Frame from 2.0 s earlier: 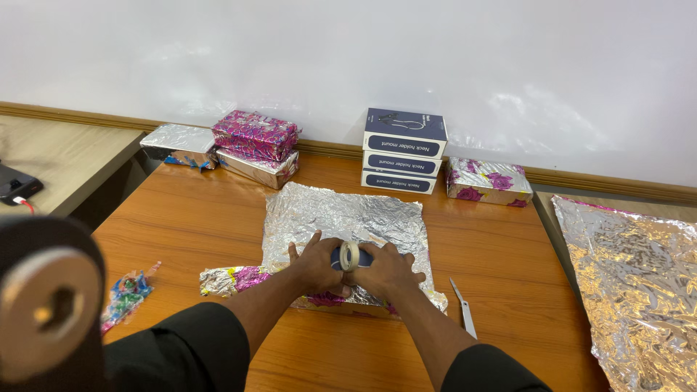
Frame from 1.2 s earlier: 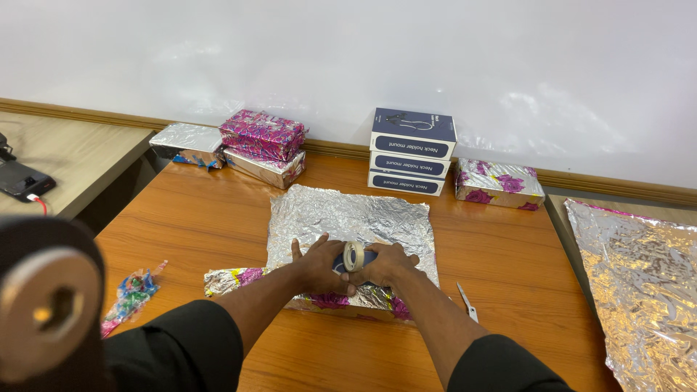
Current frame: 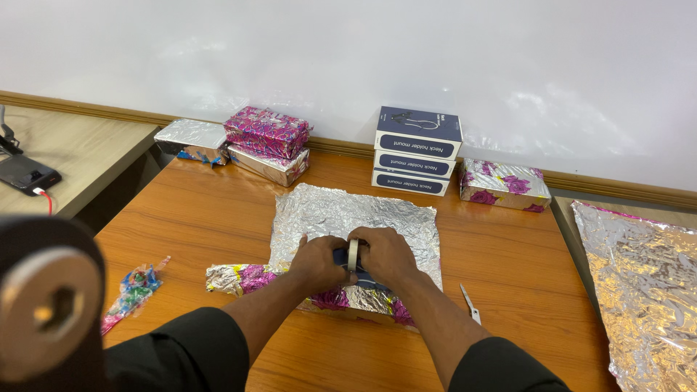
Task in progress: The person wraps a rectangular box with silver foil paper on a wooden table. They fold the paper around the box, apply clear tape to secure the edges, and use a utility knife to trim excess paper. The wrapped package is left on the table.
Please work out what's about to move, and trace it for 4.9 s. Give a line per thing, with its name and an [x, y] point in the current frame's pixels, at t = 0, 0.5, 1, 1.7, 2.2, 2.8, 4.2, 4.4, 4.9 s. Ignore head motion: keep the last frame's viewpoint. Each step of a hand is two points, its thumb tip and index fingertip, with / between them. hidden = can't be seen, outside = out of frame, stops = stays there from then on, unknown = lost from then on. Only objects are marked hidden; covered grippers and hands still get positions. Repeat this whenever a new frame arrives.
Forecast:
silver utility knife: [473, 308] [473, 308] [475, 307] [478, 306] [387, 283] [371, 279] [381, 313] [382, 315] [381, 319]
left hand: [354, 283]/[347, 251] [354, 276]/[351, 249] [356, 279]/[350, 248] [353, 282]/[352, 249] [350, 274]/[361, 240] [350, 269]/[358, 236] stops
right hand: [360, 249]/[351, 243] [358, 253]/[353, 242] [444, 261]/[447, 259] [472, 308]/[474, 300] [371, 276]/[369, 266] [371, 279]/[364, 278] [363, 275]/[354, 276] [365, 275]/[355, 272] [361, 273]/[356, 271]

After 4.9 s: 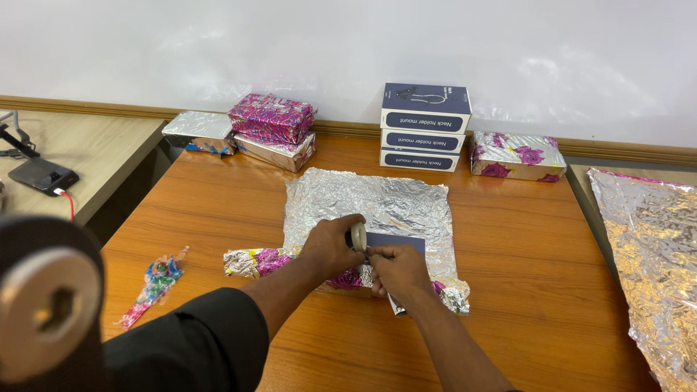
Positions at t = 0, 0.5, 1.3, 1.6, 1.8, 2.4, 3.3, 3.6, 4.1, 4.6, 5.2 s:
roll of clear tape: [358, 236] [357, 237] [358, 235] [356, 235] [355, 234] [356, 238] [359, 229] [389, 209] [450, 212] [451, 212] [480, 265]
silver utility knife: [393, 297] [393, 293] [409, 300] hidden hidden hidden [431, 245] [441, 259] [457, 280] [465, 278] hidden
left hand: [360, 257]/[362, 222] [361, 258]/[360, 223] [364, 258]/[365, 215] [366, 255]/[359, 216] [364, 255]/[359, 219] [367, 260]/[357, 220] [366, 263]/[359, 216] [360, 262]/[364, 241] [374, 272]/[370, 244] [364, 252]/[371, 240] [362, 252]/[371, 240]
right hand: [371, 255]/[366, 254] [380, 253]/[376, 240] [356, 249]/[360, 246] [359, 251]/[362, 242] [358, 251]/[362, 243] [363, 264]/[361, 249] [379, 252]/[374, 235] [381, 223]/[387, 218] [441, 216]/[438, 222] [438, 236]/[443, 221] [490, 267]/[497, 262]

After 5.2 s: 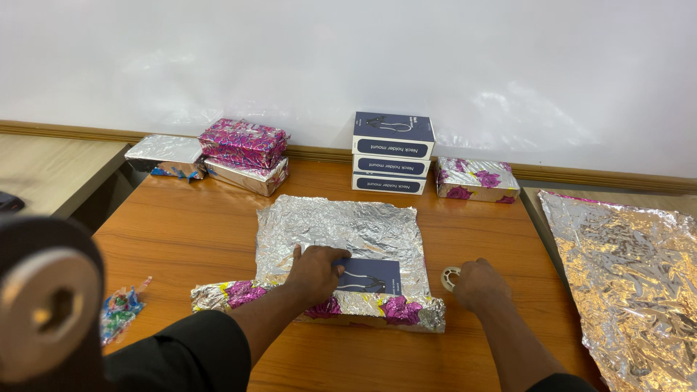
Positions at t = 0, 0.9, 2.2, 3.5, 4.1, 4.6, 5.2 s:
roll of clear tape: [451, 279] [457, 279] [370, 246] [311, 264] [323, 272] [321, 273] [315, 260]
silver foil wrapping sheet with pink flowers: [341, 235] [344, 243] [354, 241] stops
left hand: [339, 269]/[348, 257] [341, 298]/[327, 261] [326, 263]/[329, 255] [323, 265]/[320, 261] [328, 257]/[328, 258] [325, 266]/[323, 257] [322, 266]/[323, 247]
right hand: [460, 281]/[466, 276] [450, 312]/[449, 306] [372, 251]/[368, 255] [313, 283]/[315, 281] [325, 296]/[327, 290] [323, 295]/[316, 290] [317, 289]/[311, 290]

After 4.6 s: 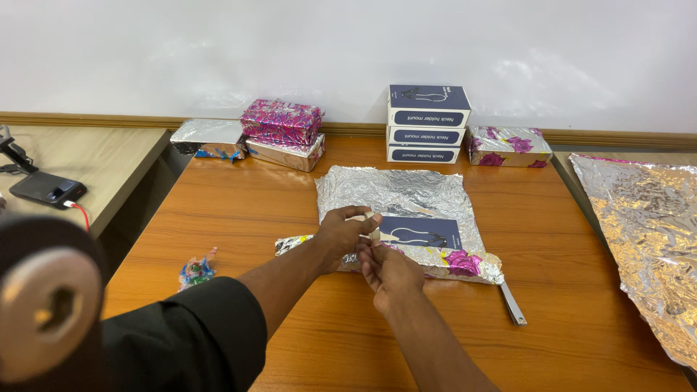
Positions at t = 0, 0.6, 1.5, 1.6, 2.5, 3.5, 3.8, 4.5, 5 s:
roll of clear tape: [372, 226] [364, 218] [366, 215] [367, 215] [380, 214] [377, 216] [378, 218] [381, 218] [386, 216]
left hand: [378, 219]/[371, 215] [372, 222]/[369, 207] [372, 225]/[371, 208] [374, 225]/[373, 206] [385, 227]/[387, 207] [382, 230]/[385, 208] [382, 231]/[383, 209] [386, 226]/[382, 211] [389, 228]/[384, 209]
right hand: [375, 247]/[368, 242] [367, 243]/[361, 245] [367, 241]/[363, 245] [368, 240]/[364, 243] [381, 238]/[374, 240] [380, 225]/[375, 243] [380, 239]/[377, 251] [392, 237]/[401, 228] [388, 224]/[388, 207]

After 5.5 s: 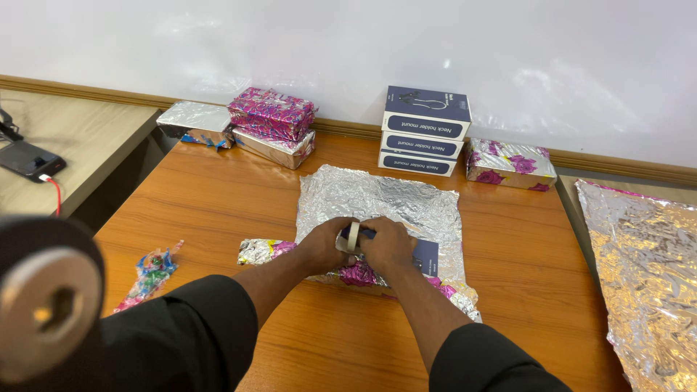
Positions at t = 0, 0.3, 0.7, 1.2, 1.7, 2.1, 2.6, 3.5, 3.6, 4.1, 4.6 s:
silver utility knife: [479, 332] [479, 332] [479, 332] [479, 332] [479, 332] [479, 332] [479, 332] [479, 332] [479, 332] [479, 332] [474, 290]
silver foil wrapping sheet with pink flowers: [379, 208] [381, 210] [381, 210] [376, 213] [374, 214] [374, 213] [372, 213] [369, 213] [368, 213] [372, 220] [369, 221]
left hand: [354, 263]/[358, 224] [353, 265]/[353, 224] [356, 264]/[352, 227] [353, 271]/[348, 237] [349, 274]/[341, 238] [357, 274]/[347, 238] [360, 279]/[356, 244] [354, 264]/[343, 239] [357, 261]/[346, 225] [356, 264]/[345, 232] [354, 264]/[339, 230]
right hand: [357, 236]/[359, 229] [356, 240]/[359, 231] [360, 237]/[358, 227] [359, 242]/[358, 231] [352, 244]/[355, 237] [357, 244]/[355, 232] [355, 245]/[356, 233] [354, 242]/[352, 232] [355, 240]/[354, 225] [448, 284]/[466, 274] [471, 321]/[496, 295]

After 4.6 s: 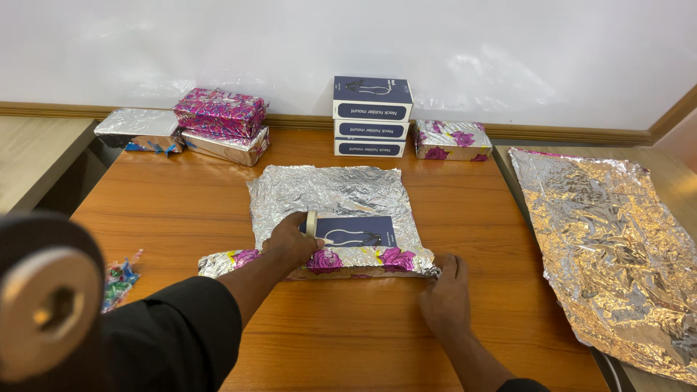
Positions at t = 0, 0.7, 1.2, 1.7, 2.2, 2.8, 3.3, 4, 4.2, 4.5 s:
roll of clear tape: [311, 224] [312, 225] [313, 227] [314, 226] [314, 230] [314, 230] [312, 233] stops
silver utility knife: [431, 245] [420, 204] [364, 271] [363, 276] [352, 276] [351, 282] [351, 277] [349, 282] [348, 276] [355, 278]
left hand: [323, 244]/[305, 215] [323, 245]/[305, 216] [325, 248]/[309, 220] [323, 246]/[310, 216] [309, 243]/[320, 212] [315, 246]/[316, 214] [311, 250]/[312, 219] [315, 255]/[308, 221] stops
right hand: [432, 278]/[450, 252] [421, 216]/[418, 215] [347, 255]/[343, 228] [341, 258]/[331, 241] [324, 263]/[322, 250] [326, 256]/[321, 259] [330, 251]/[323, 249] [324, 243]/[322, 249] [328, 243]/[327, 245] [324, 251]/[332, 238]

